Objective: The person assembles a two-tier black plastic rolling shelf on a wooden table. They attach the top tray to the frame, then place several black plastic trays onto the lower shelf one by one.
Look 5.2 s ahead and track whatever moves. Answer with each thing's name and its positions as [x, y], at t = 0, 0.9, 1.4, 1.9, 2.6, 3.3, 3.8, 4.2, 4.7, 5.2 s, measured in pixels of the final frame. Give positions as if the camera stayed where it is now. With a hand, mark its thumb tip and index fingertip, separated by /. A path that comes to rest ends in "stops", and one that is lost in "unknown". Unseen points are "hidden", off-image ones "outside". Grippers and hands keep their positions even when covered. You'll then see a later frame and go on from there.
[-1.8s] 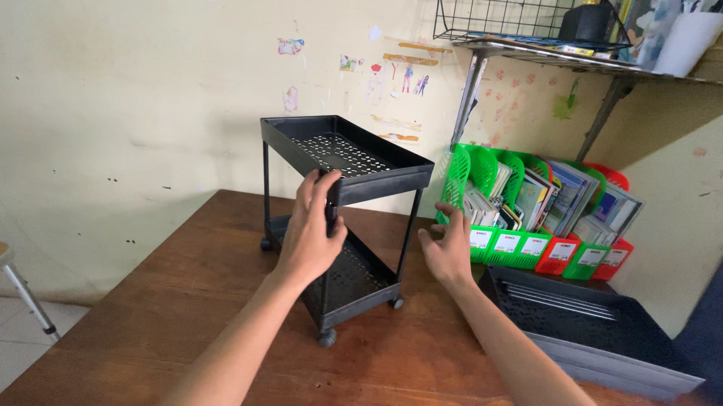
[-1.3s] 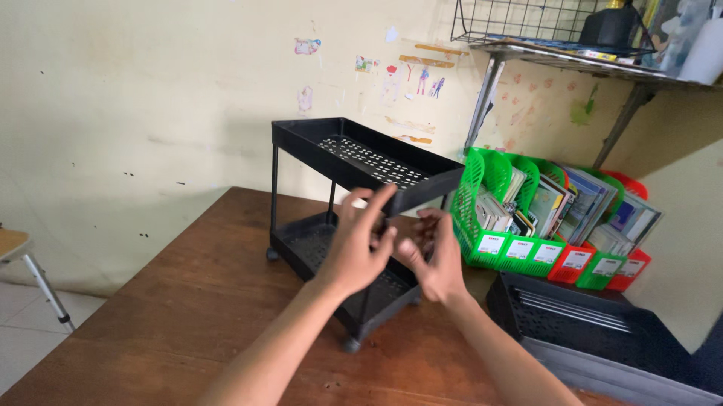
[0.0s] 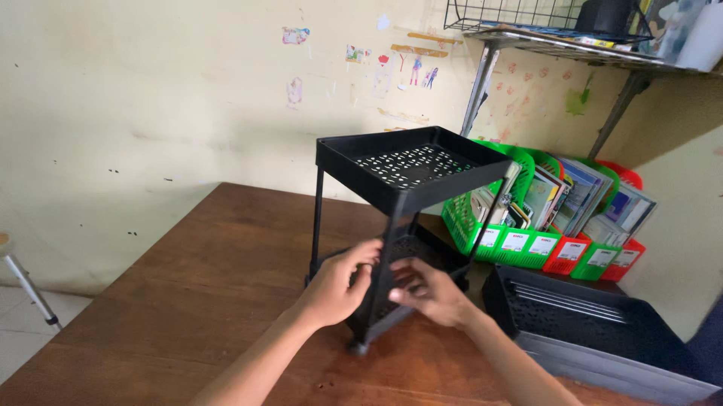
black perforated plastic tray: [412, 167] [403, 151] [399, 151] [400, 151] [403, 153] [420, 153] [419, 159] [424, 160] [419, 161] [413, 162]
black wheeled shelf base with posts: [390, 282] [387, 261] [385, 262] [385, 270] [382, 269] [404, 268] [395, 270] [398, 269] [399, 279] [394, 279]
left hand: [367, 267]/[376, 245] [362, 253]/[362, 244] [387, 212]/[386, 201] [403, 219]/[397, 208] [397, 235]/[399, 229] [343, 234]/[336, 222] [324, 209]/[299, 185] [349, 218]/[327, 184] [344, 193]/[350, 200] [338, 201]/[351, 203]
right hand: [392, 297]/[394, 269] [453, 248]/[454, 244] [439, 247]/[476, 221] [411, 199]/[430, 158] [406, 220]/[441, 202] [494, 242]/[504, 216] [515, 231]/[531, 215] [500, 247]/[524, 214] [490, 219]/[550, 190] [409, 227]/[424, 171]

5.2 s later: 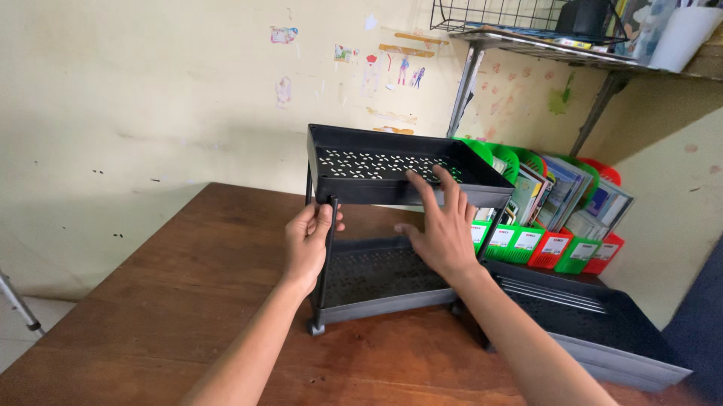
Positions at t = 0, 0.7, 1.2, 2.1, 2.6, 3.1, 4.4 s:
black perforated plastic tray: [401, 167] [393, 171] [404, 178] [426, 175] [416, 186] [417, 193] [408, 180]
black wheeled shelf base with posts: [384, 280] [376, 290] [383, 280] [404, 288] [384, 293] [384, 298] [371, 289]
left hand: [329, 206]/[342, 207] [339, 222]/[361, 221] [337, 211]/[297, 167] [446, 241]/[433, 182] [503, 260]/[511, 192] [276, 153]/[278, 150] [296, 168]/[309, 151]
right hand: [398, 230]/[412, 175] [338, 242]/[400, 179] [442, 249]/[456, 193] [493, 242]/[543, 215] [533, 238]/[532, 208] [558, 233]/[543, 208] [541, 207]/[507, 216]

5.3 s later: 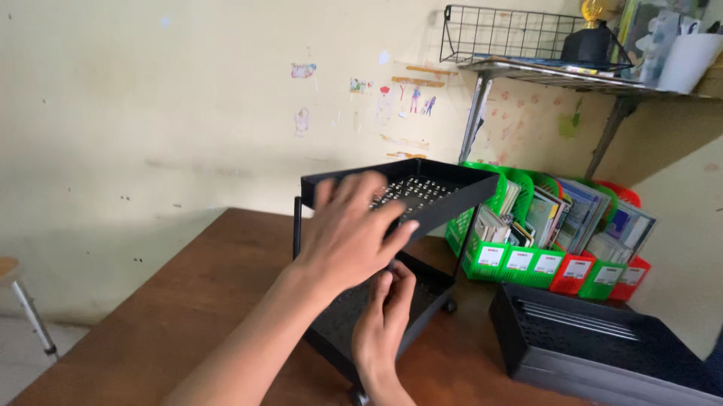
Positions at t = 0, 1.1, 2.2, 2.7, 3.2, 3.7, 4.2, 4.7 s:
black perforated plastic tray: [404, 196] [401, 193] [424, 205] [414, 195] [408, 204] [418, 210] [416, 233] [511, 322]
black wheeled shelf base with posts: [359, 316] [360, 313] [302, 301] [293, 295] [285, 309] [278, 319] [256, 334] [254, 332]
left hand: [415, 222]/[394, 206] [416, 216]/[396, 231] [416, 227]/[401, 239] [410, 218]/[395, 231] [417, 232]/[397, 243] [412, 239]/[395, 250] [380, 269]/[352, 256] [368, 272]/[346, 264]
right hand: [387, 275]/[381, 268] [396, 263]/[376, 280] [400, 270]/[370, 281] [397, 261]/[373, 281] [388, 278]/[376, 289] [379, 288]/[361, 299] [332, 348]/[311, 339] [327, 351]/[305, 355]

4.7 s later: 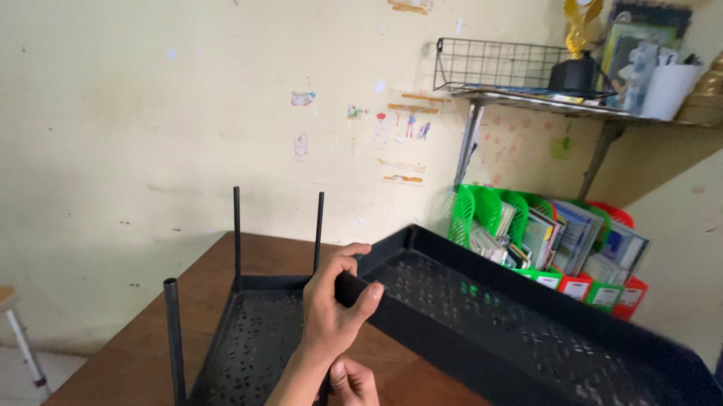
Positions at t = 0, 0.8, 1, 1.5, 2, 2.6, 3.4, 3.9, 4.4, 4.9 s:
black perforated plastic tray: [508, 327] [415, 239] [411, 232] [428, 246] [400, 255] [358, 260] [313, 235] [298, 232] [257, 227] [319, 213]
black wheeled shelf base with posts: [268, 344] [267, 337] [275, 335] [300, 341] [339, 327] [305, 329] [262, 338] [280, 362] [273, 359] [322, 332]
left hand: [378, 283]/[356, 277] [359, 288]/[325, 259] [334, 316]/[336, 292] [325, 323]/[347, 301] [266, 298]/[288, 306] [421, 389]/[409, 333] [376, 295]/[338, 275] [321, 290]/[283, 274] [242, 292]/[191, 237] [272, 262]/[235, 226]
right hand: [336, 362]/[315, 367] [430, 265]/[402, 258] [429, 265]/[399, 262] [459, 279]/[425, 269] [437, 304]/[435, 295] [418, 307]/[410, 294] [366, 341]/[366, 342] [300, 383]/[307, 379] [356, 275]/[361, 255] [386, 293]/[371, 293]

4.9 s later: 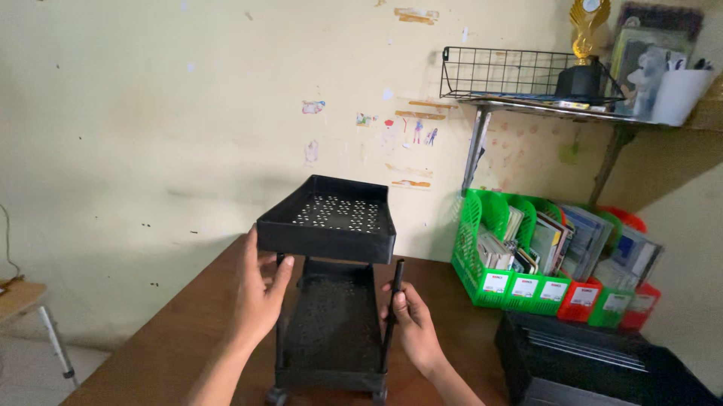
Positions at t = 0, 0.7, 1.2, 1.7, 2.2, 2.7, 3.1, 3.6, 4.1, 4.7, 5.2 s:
black perforated plastic tray: [333, 217] [388, 219] [397, 222] [391, 220] [390, 222] [390, 220] [393, 217] [396, 219] [404, 220] [409, 225] [402, 232]
black wheeled shelf base with posts: [333, 327] [374, 335] [377, 356] [379, 343] [379, 341] [380, 336] [387, 328] [402, 313] [410, 307] [410, 308] [399, 319]
left hand: [289, 262]/[255, 228] [403, 259]/[409, 241] [442, 262]/[445, 240] [420, 263]/[423, 246] [416, 260]/[418, 243] [418, 261]/[421, 244] [439, 259]/[442, 239] [430, 261]/[429, 238] [421, 256]/[430, 234] [423, 258]/[430, 236] [419, 251]/[432, 239]
right hand: [396, 293]/[382, 294] [414, 288]/[396, 284] [409, 294]/[399, 293] [422, 291]/[405, 289] [425, 290]/[407, 293] [423, 289]/[414, 286] [420, 285]/[407, 281] [419, 279]/[403, 286] [417, 276]/[403, 290] [411, 274]/[397, 279] [403, 278]/[394, 273]

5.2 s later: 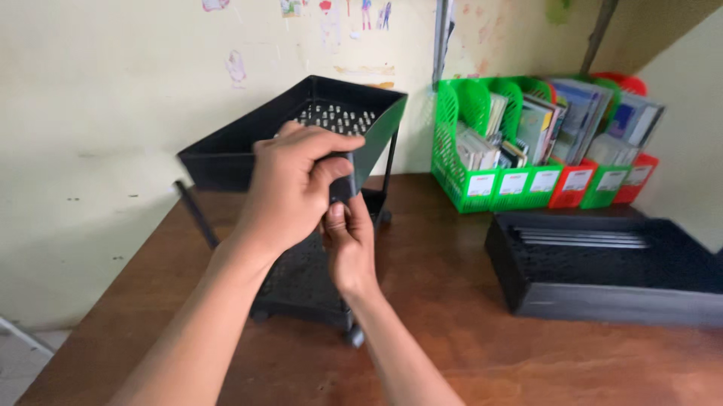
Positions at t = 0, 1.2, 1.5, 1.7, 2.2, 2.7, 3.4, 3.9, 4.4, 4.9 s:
black perforated plastic tray: [307, 131] [296, 121] [292, 117] [286, 115] [263, 109] [255, 113] [233, 103] [232, 107] [247, 104] [267, 114]
black wheeled shelf base with posts: [307, 268] [303, 255] [309, 263] [305, 266] [299, 266] [259, 269] [266, 265] [273, 271] [298, 250] [318, 242]
left hand: [342, 157]/[354, 135] [323, 154]/[337, 140] [323, 162]/[334, 144] [319, 164]/[332, 146] [329, 172]/[318, 145] [321, 215]/[293, 168] [316, 149]/[319, 129] [319, 159]/[322, 153] [317, 153]/[310, 128] [302, 181]/[298, 164]
right hand: [337, 196]/[326, 191] [338, 194]/[329, 202] [339, 191]/[334, 199] [334, 197]/[330, 201] [325, 218]/[313, 204] [314, 174]/[306, 138] [319, 196]/[300, 192] [321, 204]/[320, 224] [328, 243]/[317, 254] [321, 243]/[313, 284]

